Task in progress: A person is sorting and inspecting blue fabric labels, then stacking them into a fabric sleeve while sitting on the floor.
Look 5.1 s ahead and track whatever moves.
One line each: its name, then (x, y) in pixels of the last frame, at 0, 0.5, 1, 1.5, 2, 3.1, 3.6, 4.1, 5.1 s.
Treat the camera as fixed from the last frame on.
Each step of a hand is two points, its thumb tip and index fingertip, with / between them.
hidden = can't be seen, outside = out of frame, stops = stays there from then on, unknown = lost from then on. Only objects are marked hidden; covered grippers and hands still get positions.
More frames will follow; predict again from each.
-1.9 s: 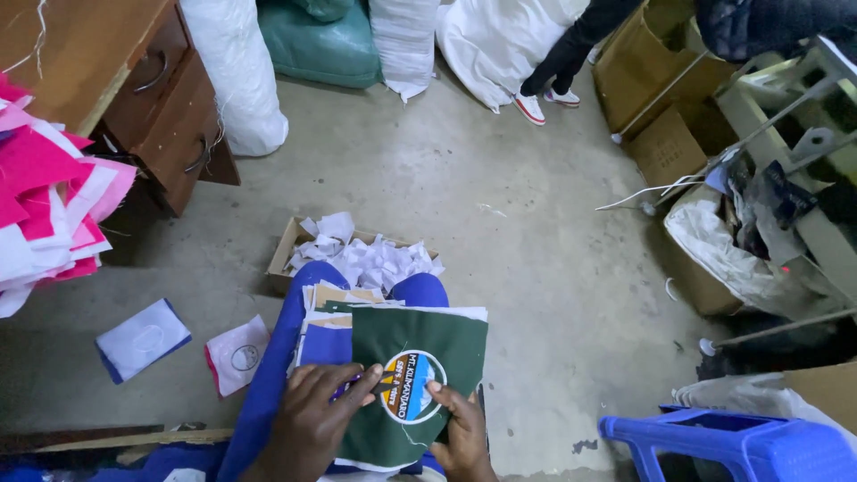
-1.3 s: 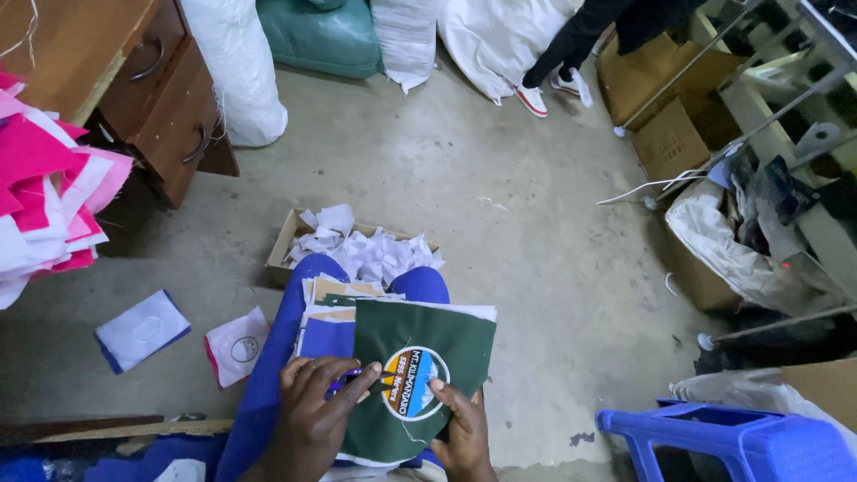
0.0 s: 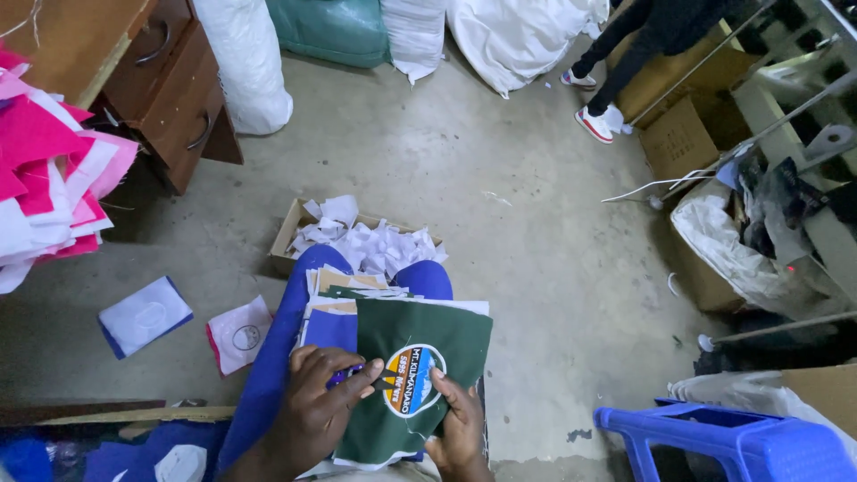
purple thread snips: (356, 372) (352, 372) (360, 380) (362, 396) (372, 392) (360, 377) (353, 377) (352, 379) (352, 384)
left hand: (367, 393)/(378, 367) (363, 392)/(374, 363) (361, 397)/(377, 370) (374, 409)/(386, 379) (380, 415)/(401, 389) (369, 396)/(382, 365) (366, 393)/(375, 369) (371, 399)/(381, 369) (364, 400)/(373, 374)
right hand: (438, 381)/(434, 362) (438, 380)/(429, 365) (418, 418)/(430, 385) (432, 371)/(428, 353) (438, 371)/(432, 356) (429, 377)/(433, 355) (421, 377)/(420, 362) (418, 382)/(411, 365) (420, 385)/(422, 363)

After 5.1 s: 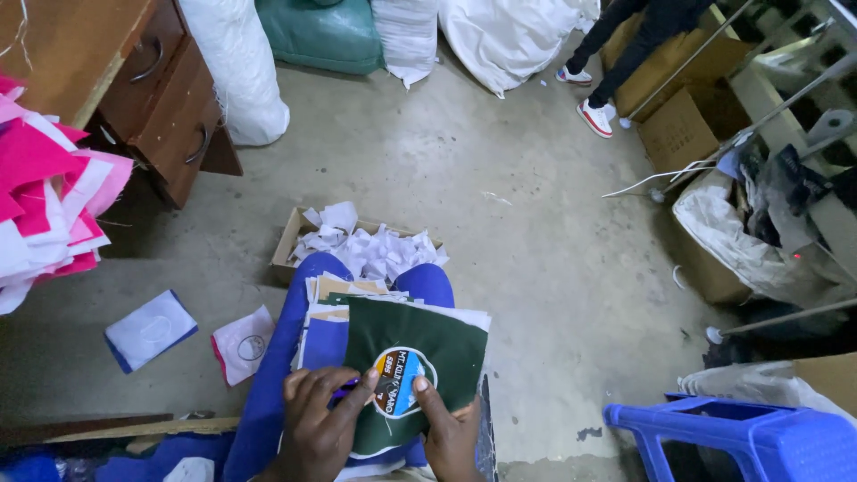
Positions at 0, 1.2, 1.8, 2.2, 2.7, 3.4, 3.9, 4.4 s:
green fabric piece with round embroidered logo: (406, 376) (400, 395) (394, 393) (393, 398) (394, 399) (397, 396) (403, 395) (405, 392)
left hand: (364, 403)/(372, 376) (362, 406)/(378, 394) (358, 400)/(386, 373) (367, 398)/(380, 369) (361, 397)/(387, 368) (357, 402)/(370, 368) (357, 406)/(371, 372) (362, 408)/(378, 371)
right hand: (418, 386)/(421, 364) (421, 386)/(411, 369) (419, 375)/(418, 348) (415, 381)/(418, 351) (419, 379)/(417, 355) (434, 377)/(422, 360) (449, 375)/(433, 365) (428, 392)/(430, 355)

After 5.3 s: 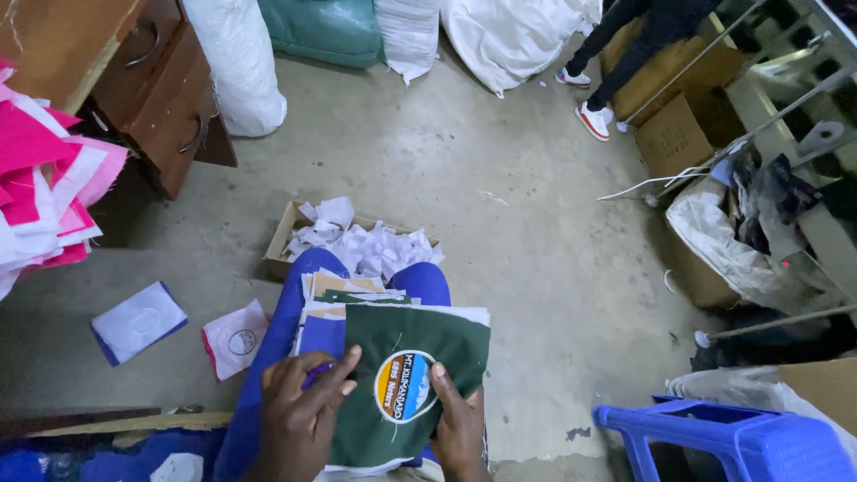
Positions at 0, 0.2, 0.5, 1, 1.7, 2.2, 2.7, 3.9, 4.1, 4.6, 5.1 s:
purple thread snips: (323, 374) (346, 395) (354, 386) (364, 413) (351, 379) (354, 380) (356, 376) (366, 397) (362, 405) (386, 392) hidden
left hand: (351, 393)/(360, 357) (363, 413)/(376, 385) (372, 409)/(384, 379) (375, 433)/(394, 410) (370, 402)/(383, 366) (370, 402)/(385, 367) (369, 394)/(387, 365) (386, 423)/(397, 394) (378, 429)/(394, 401) (394, 417)/(408, 386) (398, 432)/(427, 426)
right hand: (439, 374)/(437, 359) (441, 373)/(436, 357) (437, 376)/(435, 357) (445, 370)/(440, 357) (440, 383)/(433, 356) (439, 388)/(438, 362) (438, 391)/(441, 362) (457, 375)/(453, 367) (448, 370)/(439, 362) (452, 374)/(427, 380) (435, 349)/(411, 346)

